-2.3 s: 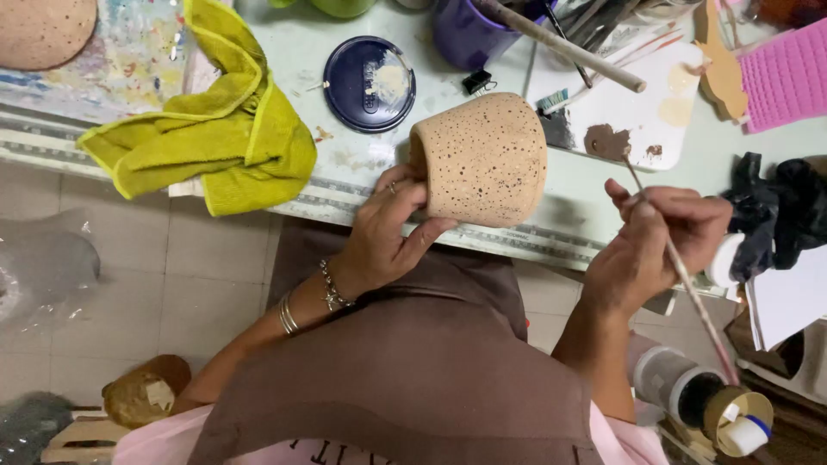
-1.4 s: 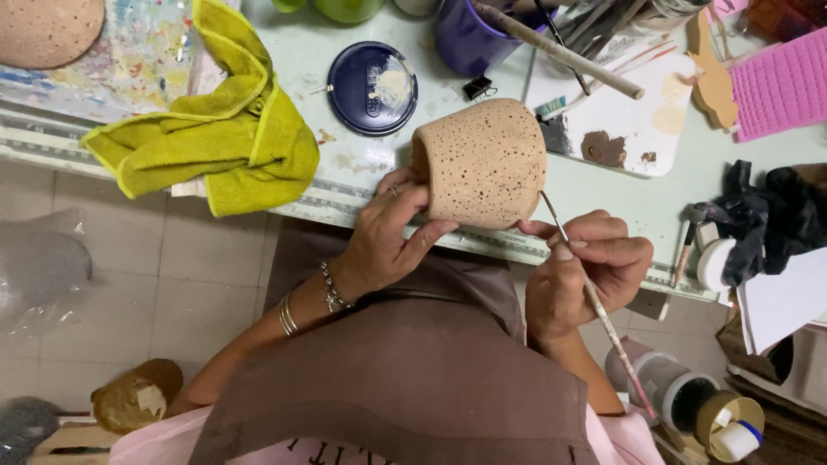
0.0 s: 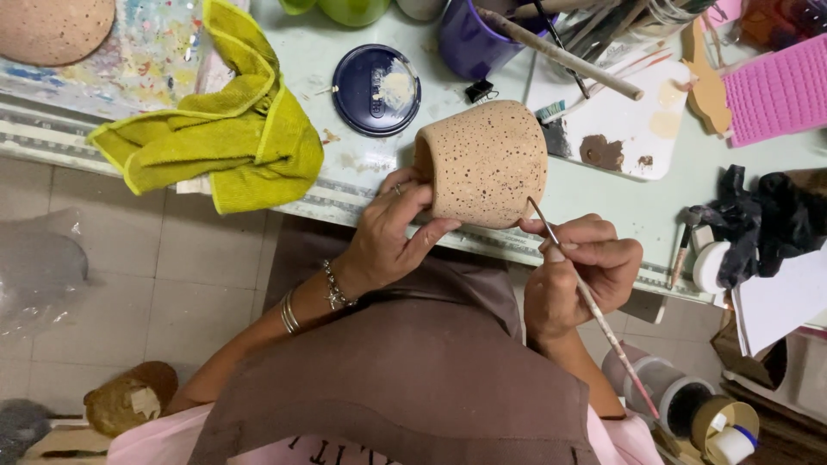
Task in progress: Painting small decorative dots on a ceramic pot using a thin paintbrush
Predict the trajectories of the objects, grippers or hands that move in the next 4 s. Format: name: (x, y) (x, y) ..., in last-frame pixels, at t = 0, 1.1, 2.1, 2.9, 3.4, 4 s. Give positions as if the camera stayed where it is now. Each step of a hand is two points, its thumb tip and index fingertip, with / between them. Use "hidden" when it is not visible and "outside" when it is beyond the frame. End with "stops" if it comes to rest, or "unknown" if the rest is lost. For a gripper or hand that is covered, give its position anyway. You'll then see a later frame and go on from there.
thin paintbrush with pink end: (593, 307) (612, 300) (602, 310) (592, 309) stops
right hand: (552, 246)/(572, 257) (570, 232)/(586, 243) (562, 248)/(579, 259) (552, 245)/(569, 258) stops

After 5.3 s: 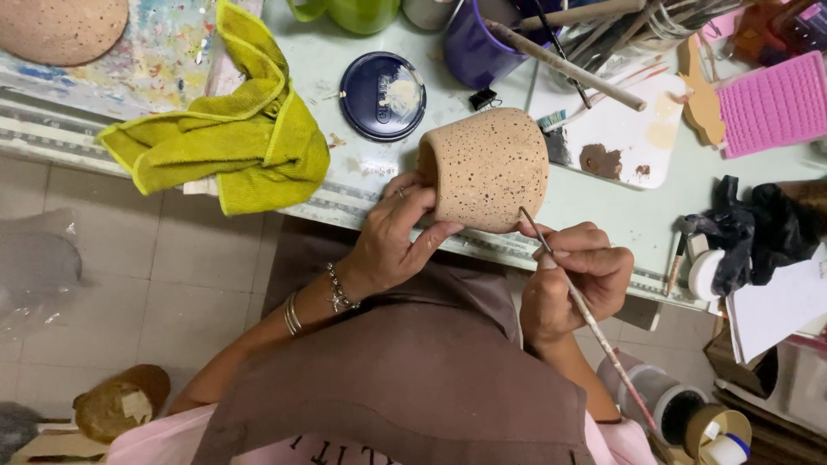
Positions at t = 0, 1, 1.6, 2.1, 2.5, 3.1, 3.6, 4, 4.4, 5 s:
right hand: (544, 252)/(563, 267) (557, 254)/(576, 269) (558, 254)/(576, 267) (559, 252)/(577, 266) (561, 254)/(579, 268) (567, 252)/(583, 268) (564, 251)/(580, 265) (558, 259)/(576, 272) (554, 257)/(571, 271) (554, 268)/(572, 279)

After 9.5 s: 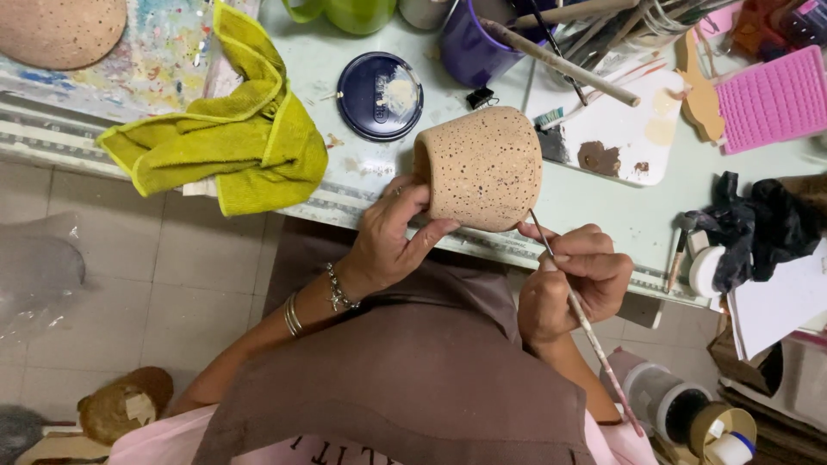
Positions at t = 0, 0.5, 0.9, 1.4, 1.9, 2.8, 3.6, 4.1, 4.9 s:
speckled beige ceramic pot: (479, 168) (479, 168) (480, 167) (481, 168) (479, 169) (479, 168) (438, 152) (292, 175) (401, 153)
thin paintbrush with pink end: (585, 323) (587, 325) (588, 325) (592, 326) (591, 324) (590, 325) (706, 206) outside (750, 214)
left hand: (449, 221)/(440, 200) (449, 221)/(439, 199) (449, 221)/(439, 199) (450, 220)/(440, 198) (445, 219)/(437, 199) (450, 221)/(440, 200) (421, 224)/(403, 203) (290, 267)/(266, 254) (379, 225)/(366, 190)
right hand: (547, 257)/(563, 270) (548, 261)/(562, 274) (546, 258)/(562, 271) (552, 260)/(568, 275) (551, 254)/(569, 270) (551, 257)/(566, 272) (681, 155)/(687, 131) outside (734, 189)/(733, 174)

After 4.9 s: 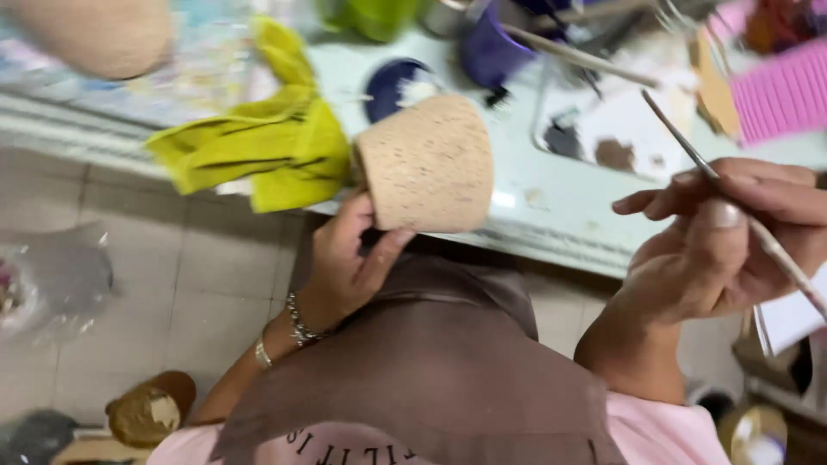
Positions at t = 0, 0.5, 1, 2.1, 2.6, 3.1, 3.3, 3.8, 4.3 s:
speckled beige ceramic pot: (425, 165) (478, 160) (474, 163) (476, 163) (479, 165) stops
thin paintbrush with pink end: (749, 220) (689, 232) (705, 236) (701, 232) (692, 247) (689, 241) (687, 241) (688, 243) (697, 243)
left hand: (404, 232)/(391, 199) (449, 210)/(444, 182) (446, 219)/(444, 198) (446, 219)/(445, 200) (451, 220)/(446, 203) (457, 217)/(453, 198) (457, 217)/(453, 199) (459, 215)/(452, 201) (463, 220)/(450, 205)
right hand: (734, 197)/(733, 185) (658, 203)/(660, 208) (674, 203)/(665, 209) (672, 201)/(662, 210) (667, 211)/(672, 217) (677, 211)/(669, 222) (659, 201)/(654, 212) (666, 207)/(663, 215) (684, 214)/(684, 222)

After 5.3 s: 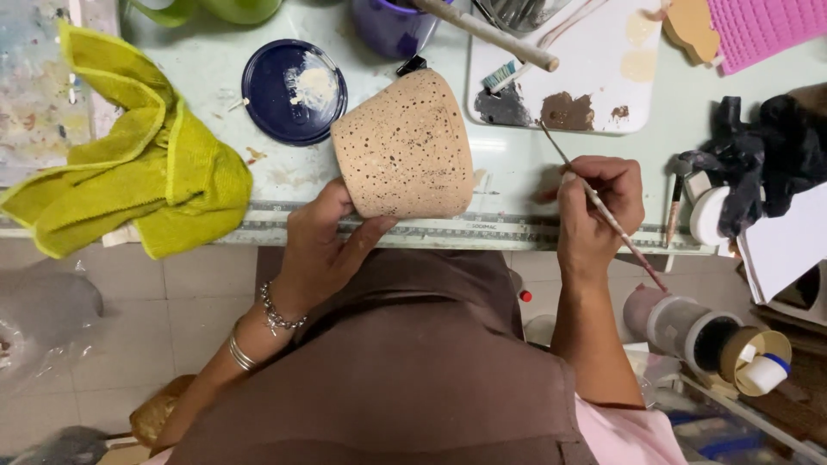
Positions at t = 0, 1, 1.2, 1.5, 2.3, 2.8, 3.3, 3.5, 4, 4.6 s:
thin paintbrush with pink end: (602, 207) (515, 328) (513, 328) (511, 322) (508, 317) (508, 317) (509, 318) (510, 318) (497, 322) (495, 322)
left hand: (382, 215)/(367, 196) (394, 232)/(373, 220) (395, 233)/(372, 222) stops
right hand: (570, 170)/(576, 173) (458, 277)/(498, 280) (462, 271)/(497, 277) (461, 263)/(495, 274) (460, 255)/(493, 273) (457, 257)/(493, 272) (458, 256)/(491, 273) (459, 257)/(491, 273) (446, 262)/(479, 279) (443, 262)/(477, 279)

